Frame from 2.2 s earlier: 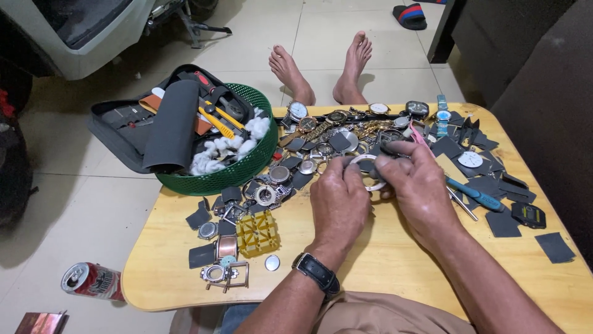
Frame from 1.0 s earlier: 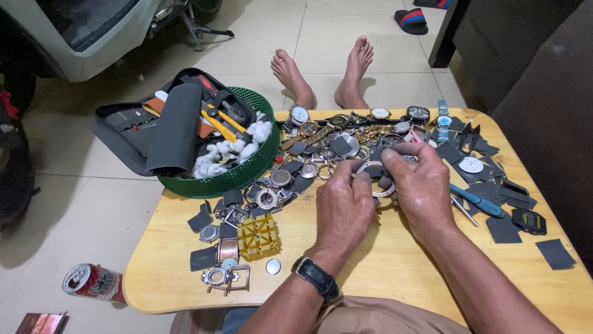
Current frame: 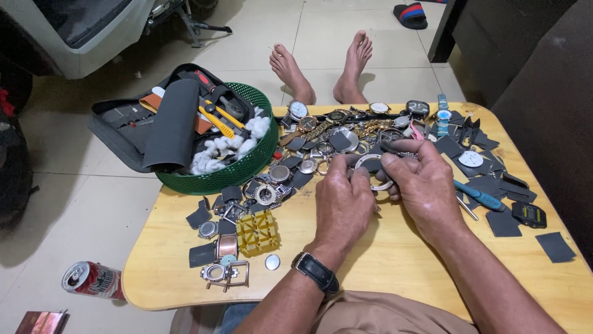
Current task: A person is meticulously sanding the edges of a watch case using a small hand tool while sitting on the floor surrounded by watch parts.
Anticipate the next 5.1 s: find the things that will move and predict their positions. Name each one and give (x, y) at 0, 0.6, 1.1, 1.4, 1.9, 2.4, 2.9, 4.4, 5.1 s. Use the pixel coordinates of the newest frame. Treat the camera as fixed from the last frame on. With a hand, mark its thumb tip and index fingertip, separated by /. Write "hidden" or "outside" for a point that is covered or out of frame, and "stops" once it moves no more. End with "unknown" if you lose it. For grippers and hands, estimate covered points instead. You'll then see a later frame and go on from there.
silver ring-shaped watch case: (372, 173) (366, 169) (365, 167) (362, 163) (369, 169) (374, 173) (371, 171) (367, 167) (365, 166)
left hand: (351, 167)/(355, 152) (353, 170)/(356, 153) (350, 167)/(353, 149) (347, 167)/(347, 151) (354, 168)/(355, 158) (357, 170)/(364, 161) (354, 168)/(363, 162) (353, 170)/(354, 155) (353, 168)/(353, 154)
right hand: (388, 146)/(395, 140) (387, 155)/(393, 146) (383, 160)/(390, 148) (372, 164)/(385, 147) (382, 164)/(388, 151) (380, 151)/(383, 144) (379, 154)/(386, 139) (382, 157)/(391, 143) (381, 160)/(392, 147)

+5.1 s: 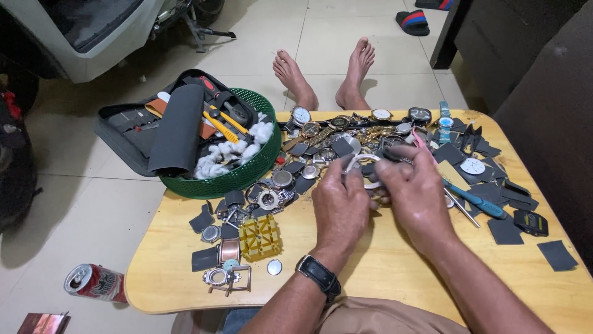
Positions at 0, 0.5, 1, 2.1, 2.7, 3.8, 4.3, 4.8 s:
small folded gray sandpaper piece: (370, 169) (366, 169) (370, 169) (369, 168) (369, 176) (395, 155) (387, 166) (389, 163)
left hand: (353, 174)/(353, 159) (350, 174)/(350, 162) (352, 176)/(351, 164) (359, 177)/(360, 167) (354, 173)/(356, 164) (346, 171)/(347, 160) (342, 170)/(343, 158) (354, 183)/(373, 176)
right hand: (381, 166)/(392, 152) (379, 167)/(392, 153) (382, 154)/(388, 148) (367, 147)/(376, 142) (361, 158)/(372, 145) (382, 152)/(385, 148) (397, 155)/(401, 140) (394, 147)/(409, 130)

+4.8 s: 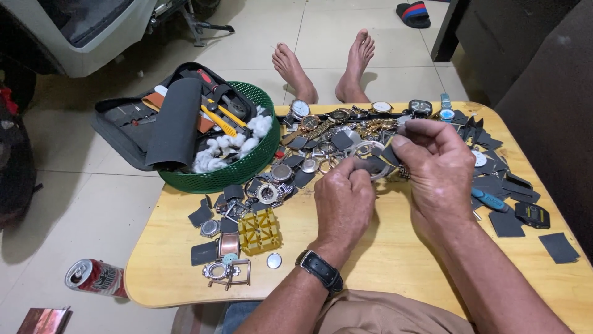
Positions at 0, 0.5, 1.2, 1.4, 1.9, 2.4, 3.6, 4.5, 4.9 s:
silver ring-shaped watch case: (369, 161) (366, 155) (362, 156) (359, 157) (358, 156) (369, 166) (375, 174) (372, 168) (369, 174)
small folded gray sandpaper piece: (390, 155) (391, 148) (376, 162) (374, 163) (373, 159) (378, 156) (378, 165) stops
left hand: (355, 176)/(375, 169) (371, 161)/(374, 163) (369, 165)/(372, 169) (368, 166)/(372, 166) (361, 162)/(368, 160) (360, 162)/(357, 148) (356, 163)/(363, 166) (355, 167)/(362, 156) (357, 165)/(357, 154)
right hand: (395, 139)/(411, 121) (380, 144)/(402, 124) (384, 151)/(383, 141) (373, 155)/(376, 144) (374, 158)/(377, 153) (390, 147)/(396, 143) (389, 149)/(398, 138) (388, 150)/(392, 144) (381, 153)/(392, 157)

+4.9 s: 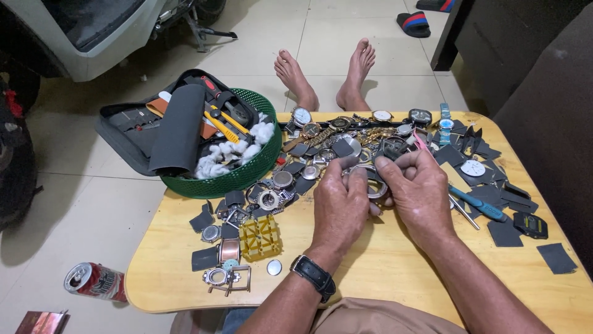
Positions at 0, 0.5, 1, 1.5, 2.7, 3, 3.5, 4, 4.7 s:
small folded gray sandpaper piece: (376, 174) (378, 176) (378, 185) (377, 178) (377, 177) (373, 182) (375, 192) (375, 181) (377, 179)
left hand: (356, 173)/(357, 162) (370, 177)/(361, 169) (349, 168)/(354, 170) (355, 171)/(362, 173) (361, 172)/(365, 173) (355, 171)/(364, 173) (351, 171)/(356, 171) (352, 170)/(361, 168) (347, 169)/(355, 166)
right hand: (381, 162)/(391, 165) (381, 161)/(381, 162) (377, 173)/(387, 158) (378, 166)/(385, 157) (378, 166)/(387, 154) (375, 169)/(383, 156) (370, 179)/(380, 158) (379, 166)/(386, 157) (382, 172)/(389, 158)

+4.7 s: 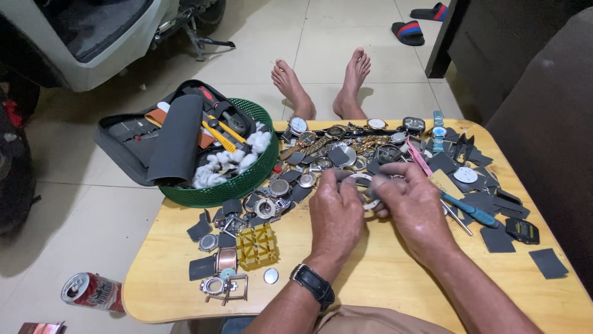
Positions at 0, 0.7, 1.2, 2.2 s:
left hand: (344, 181)/(352, 177) (353, 186)/(362, 183) (354, 187)/(363, 185) (359, 190)/(362, 186)

